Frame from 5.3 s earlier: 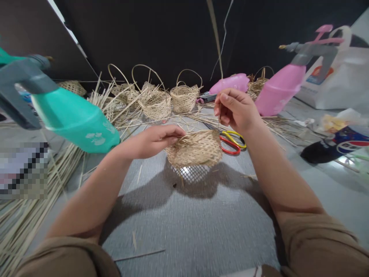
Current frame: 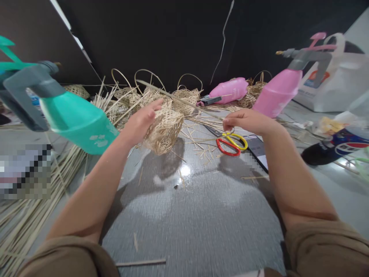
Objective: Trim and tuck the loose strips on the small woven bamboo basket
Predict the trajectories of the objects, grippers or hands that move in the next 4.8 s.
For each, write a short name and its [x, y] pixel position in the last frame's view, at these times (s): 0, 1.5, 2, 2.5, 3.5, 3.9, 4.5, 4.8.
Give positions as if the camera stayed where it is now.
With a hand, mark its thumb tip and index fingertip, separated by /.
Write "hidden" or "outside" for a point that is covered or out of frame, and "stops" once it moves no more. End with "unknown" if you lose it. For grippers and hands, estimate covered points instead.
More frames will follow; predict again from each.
small woven bamboo basket: [164, 129] [171, 132] [174, 138] [175, 133] [174, 128] [171, 134] [168, 136] [168, 137]
red and yellow scissors: [227, 141] [252, 130] [250, 126] [248, 123] [214, 124] stops
long bamboo strip: [182, 102] [180, 132] [180, 137] [217, 144] [217, 144] [219, 140] [220, 136] [262, 103]
left hand: [157, 112]/[166, 103] [164, 124]/[179, 118] [170, 129]/[185, 112] [169, 125]/[181, 111] [178, 145]/[180, 119] [178, 144]/[176, 118] [176, 142]/[173, 117] [176, 136]/[173, 117]
right hand: [218, 123]/[224, 133] [250, 137]/[243, 122] unknown

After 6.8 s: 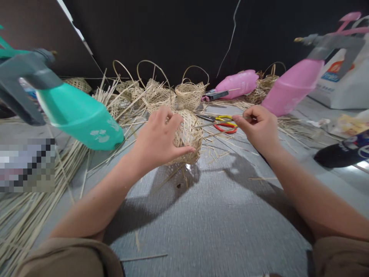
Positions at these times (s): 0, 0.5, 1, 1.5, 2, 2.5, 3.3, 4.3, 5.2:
small woven bamboo basket: [184, 137] [186, 138] [186, 138] [182, 136] [170, 127] [186, 124] [188, 131] [184, 150] [183, 153]
long bamboo strip: [231, 121] [228, 122] [225, 123] [211, 125] [227, 103] [191, 64] [192, 69] [213, 76] [203, 74]
left hand: [194, 150]/[180, 126] [195, 150]/[181, 127] [196, 151]/[181, 128] [190, 146]/[182, 117] [179, 124]/[168, 101] [169, 116]/[172, 114] [163, 114]/[177, 119] [165, 132]/[175, 130] [169, 134]/[178, 135]
right hand: [232, 117]/[247, 124] [229, 118]/[244, 128] [228, 120]/[244, 129] [217, 123]/[227, 134] [234, 112]/[237, 101] [201, 143]/[202, 126] [210, 134]/[214, 138] [229, 115]/[230, 124] [222, 136]/[215, 143]

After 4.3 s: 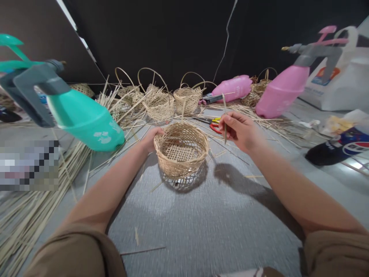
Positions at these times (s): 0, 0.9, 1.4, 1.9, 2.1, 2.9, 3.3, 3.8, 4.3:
small woven bamboo basket: [182, 150] [180, 152] [184, 157] [174, 161] [182, 155] [191, 138] [182, 147] [178, 161] [185, 146]
long bamboo strip: [206, 82] [197, 80] [203, 86] [216, 75] [207, 80] [200, 71] [177, 63] [151, 67] [113, 69]
left hand: [164, 133]/[173, 132] [167, 135]/[175, 136] [170, 136]/[178, 133] [173, 141]/[183, 136] [170, 136]/[178, 131] [172, 132]/[172, 121] [173, 132]/[176, 122] [185, 135]/[188, 134] [179, 125]/[182, 131]
right hand: [220, 116]/[222, 125] [213, 135]/[208, 141] [216, 127]/[215, 134] [215, 129]/[215, 137] [218, 126]/[216, 132] [214, 124]/[211, 128] [214, 122]/[212, 127] [204, 135]/[199, 142] [206, 129]/[208, 136]

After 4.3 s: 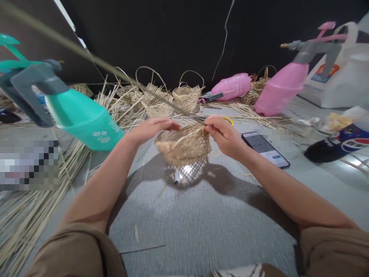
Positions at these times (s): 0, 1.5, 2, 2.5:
small woven bamboo basket: [184, 145] [181, 137] [180, 136] [183, 134]
long bamboo strip: [110, 68] [268, 66] [268, 86] [249, 67]
left hand: [177, 124]/[181, 130] [160, 116]/[160, 129] [155, 113]/[159, 126] [168, 117]/[167, 114]
right hand: [204, 127]/[206, 135] [222, 114]/[218, 116] [215, 122]/[212, 124] [206, 128]/[203, 132]

